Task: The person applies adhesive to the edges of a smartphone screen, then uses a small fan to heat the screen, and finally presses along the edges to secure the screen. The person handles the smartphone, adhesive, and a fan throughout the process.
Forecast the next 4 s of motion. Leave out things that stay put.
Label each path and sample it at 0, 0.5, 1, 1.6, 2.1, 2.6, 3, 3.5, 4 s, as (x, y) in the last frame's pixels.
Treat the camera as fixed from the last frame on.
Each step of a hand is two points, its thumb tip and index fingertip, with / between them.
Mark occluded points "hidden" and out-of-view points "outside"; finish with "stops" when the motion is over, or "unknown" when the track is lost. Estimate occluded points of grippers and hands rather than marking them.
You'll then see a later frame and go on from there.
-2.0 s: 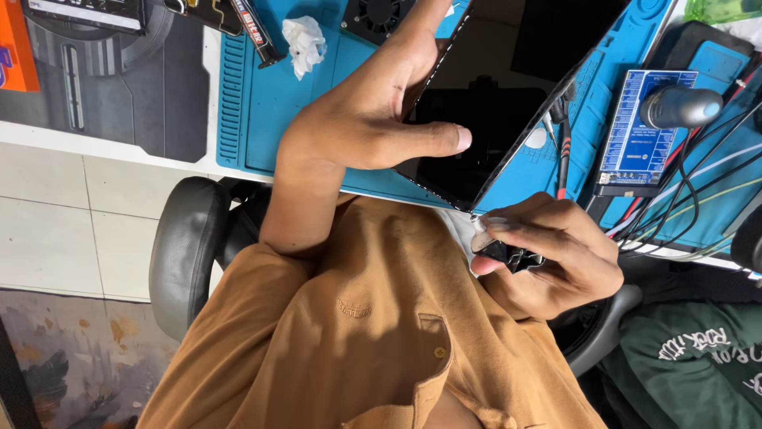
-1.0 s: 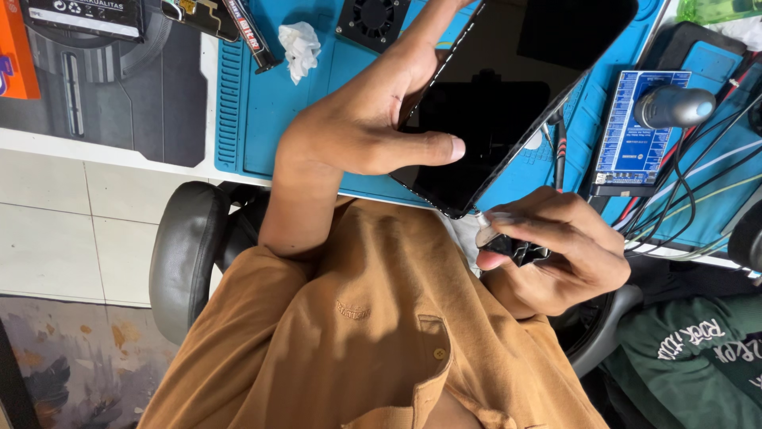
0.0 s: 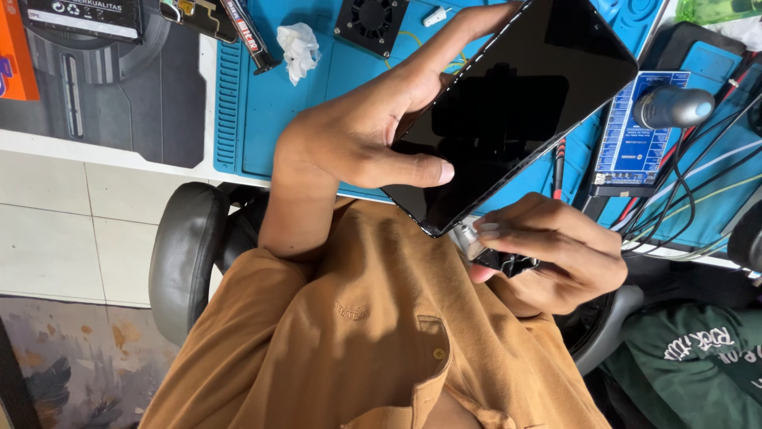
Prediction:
black smartphone: (508, 110) (505, 113) (506, 116) (505, 117) (504, 119) (504, 121) (504, 121) (504, 124) (503, 128)
black adhesive tube with binder clip: (491, 256) (488, 257) (503, 250) (511, 246) (510, 247) (511, 247) (517, 241) (524, 240) (530, 239)
left hand: (445, 180)/(475, 29) (440, 186)/(490, 31) (440, 186)/(488, 41) (440, 184)/(491, 41) (439, 186)/(493, 43) (440, 190)/(493, 45) (439, 190)/(500, 39) (437, 192)/(501, 41) (436, 193)/(503, 45)
right hand: (477, 249)/(499, 227) (486, 255)/(496, 230) (498, 242)/(507, 217) (511, 235)/(513, 210) (523, 250)/(519, 219) (527, 256)/(520, 218) (527, 235)/(528, 206) (531, 232)/(540, 207) (542, 240)/(544, 210)

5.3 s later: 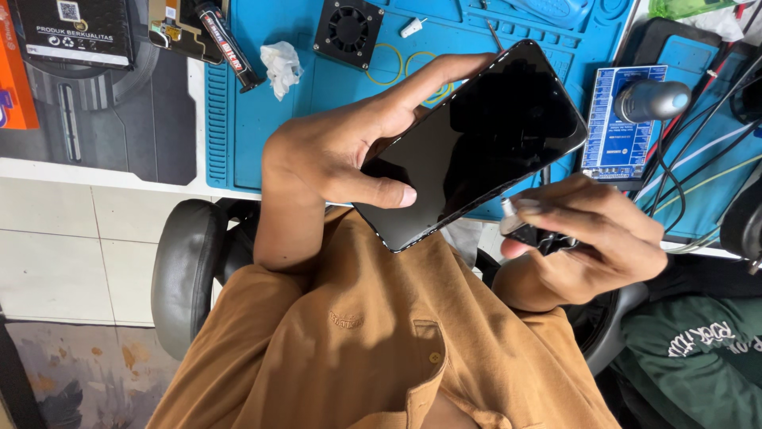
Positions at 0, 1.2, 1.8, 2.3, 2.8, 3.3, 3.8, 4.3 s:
black smartphone: (469, 145) (469, 150) (469, 152) (471, 155) (473, 157) (470, 160) (469, 163) (468, 167)
black adhesive tube with binder clip: (530, 234) (542, 232) (553, 228) (559, 228) (568, 228) (577, 225) (586, 224) (589, 227)
left hand: (410, 205)/(469, 69) (406, 208)/(469, 75) (408, 208)/(477, 72) (408, 210)/(476, 76) (410, 210)/(477, 77) (406, 212)/(478, 81) (406, 213)/(474, 85) (403, 215)/(480, 92)
right hand: (514, 226)/(544, 199) (525, 228)/(556, 201) (532, 235)/(565, 199) (539, 231)/(579, 197) (545, 234)/(587, 199) (552, 231)/(598, 189) (560, 226)/(611, 184) (566, 230)/(612, 189)

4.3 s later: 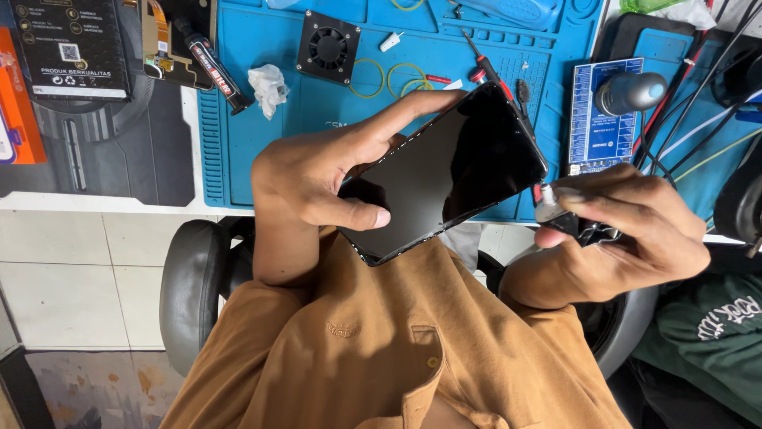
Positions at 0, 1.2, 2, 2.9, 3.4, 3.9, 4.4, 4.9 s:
black smartphone: (442, 173) (473, 176) (493, 158) (486, 163) (484, 164) (487, 161) (487, 162) (465, 145)
black adhesive tube with binder clip: (566, 222) (680, 198) (551, 199) (537, 190) (530, 190) (552, 185) (555, 181) (591, 195)
left hand: (385, 222)/(445, 102) (426, 213)/(452, 105) (484, 183)/(463, 125) (481, 182)/(458, 127) (478, 186)/(459, 129) (479, 185)/(461, 124) (478, 184)/(459, 125) (467, 155)/(439, 91)
right hand: (544, 226)/(584, 183) (675, 233)/(691, 175) (526, 170)/(564, 170) (509, 168)/(550, 159) (514, 174)/(549, 162) (532, 167)/(567, 154) (532, 157)/(567, 152) (567, 189)/(597, 169)

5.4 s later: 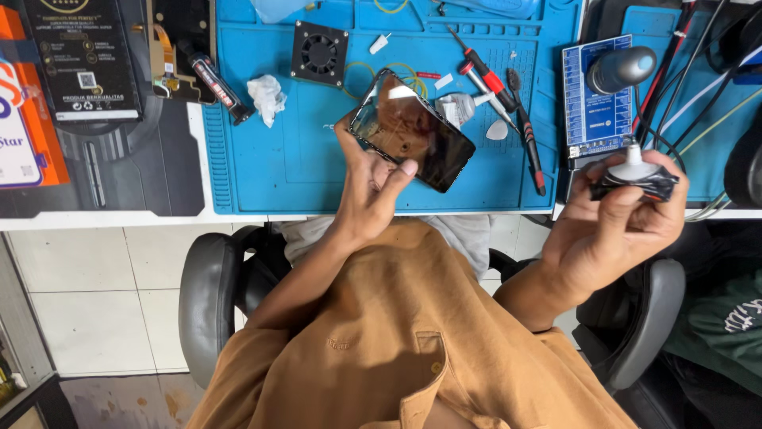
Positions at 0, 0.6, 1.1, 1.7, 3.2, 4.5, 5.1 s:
black smartphone: (411, 131) (401, 156) (347, 163) (359, 156) stops
black adhesive tube with binder clip: (636, 180) (338, 216) (738, 210) (597, 126) (546, 97) (535, 124) (532, 127)
small white tube cap: (379, 44) (379, 44) (379, 44) (379, 44) (379, 44) hidden (462, 132)
left hand: (411, 163)/(365, 108) (370, 238)/(331, 161) (289, 198)/(330, 150) (253, 152)/(294, 149) (322, 113)/(311, 117) (446, 143)/(463, 99) (449, 147)/(461, 104)
right hand: (631, 190)/(636, 166) (351, 228)/(320, 187) outside/(741, 203) (599, 145)/(605, 119) (543, 114)/(551, 83) (513, 143)/(516, 106) (508, 144)/(515, 113)

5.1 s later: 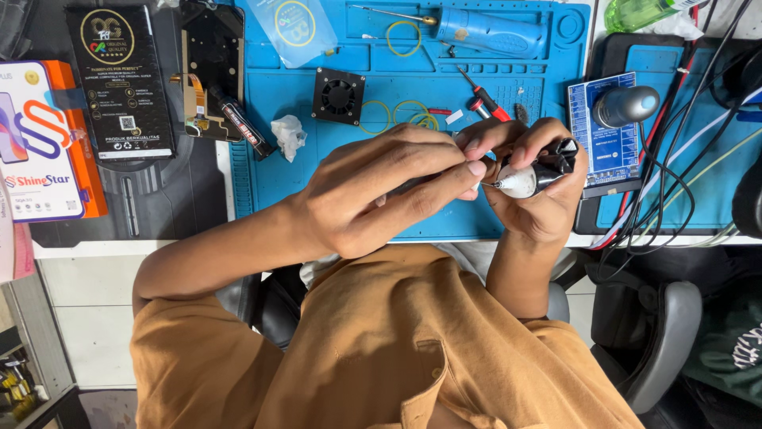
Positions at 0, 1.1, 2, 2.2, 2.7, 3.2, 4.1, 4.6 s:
black adhesive tube with binder clip: (538, 173) (500, 131) (482, 115) (485, 111) (477, 116) (465, 136) (456, 83) (424, 98)
small white tube cap: (475, 186) (453, 123) (430, 110) (437, 99) (436, 106) (434, 119) (419, 77) (414, 73)
left hand: (463, 197)/(474, 165) (446, 141)/(443, 116) (432, 123)/(428, 103) (419, 126)/(420, 88) (433, 112)/(426, 106) (434, 121)/(428, 109) (343, 169)/(304, 169) (329, 191)/(312, 174)
right hand: (516, 188)/(521, 159) (477, 137)/(500, 101) (462, 114)/(495, 88) (462, 116)/(498, 81) (465, 114)/(490, 92) (453, 123)/(476, 113) (448, 98)/(456, 74) (394, 172)/(398, 118)

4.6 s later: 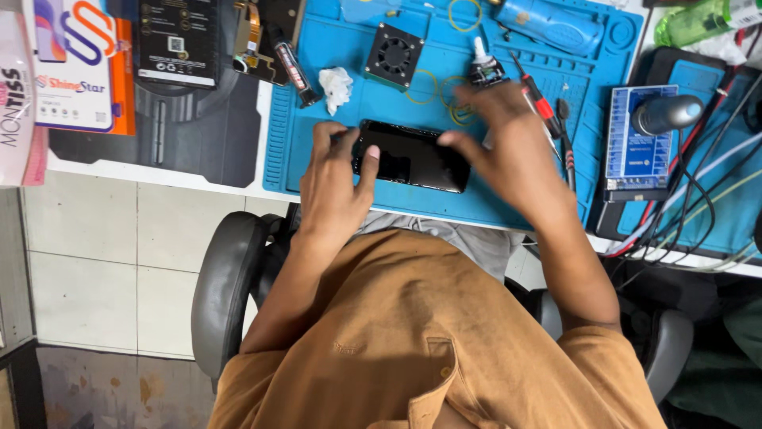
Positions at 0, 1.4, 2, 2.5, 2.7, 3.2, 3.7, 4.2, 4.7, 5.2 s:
black smartphone: (412, 156) (436, 120) (410, 205) (412, 97) (438, 103) (435, 86) (449, 85) (451, 89) (454, 97) (458, 78)
small square fan with green side: (394, 56) (394, 56) (394, 56) (490, 11) outside (537, 72) (531, 71) (544, 69) (573, 62) (486, 109)
left hand: (373, 149)/(356, 132) (419, 162)/(418, 103) (412, 225)/(404, 165) (413, 136)/(385, 53) (442, 132)/(425, 61) (440, 113)/(418, 45) (448, 114)/(427, 43) (450, 117)/(429, 49) (452, 122)/(432, 51) (454, 120)/(438, 47)
right hand: (441, 139)/(459, 85) (446, 142)/(506, 44) (448, 71)/(464, 23) (453, 62)/outside (521, 32)/outside (498, 117)/(619, 8) (485, 117)/(647, 35) (498, 108)/(650, 46) (520, 101)/(679, 42) (459, 146)/(573, 79)

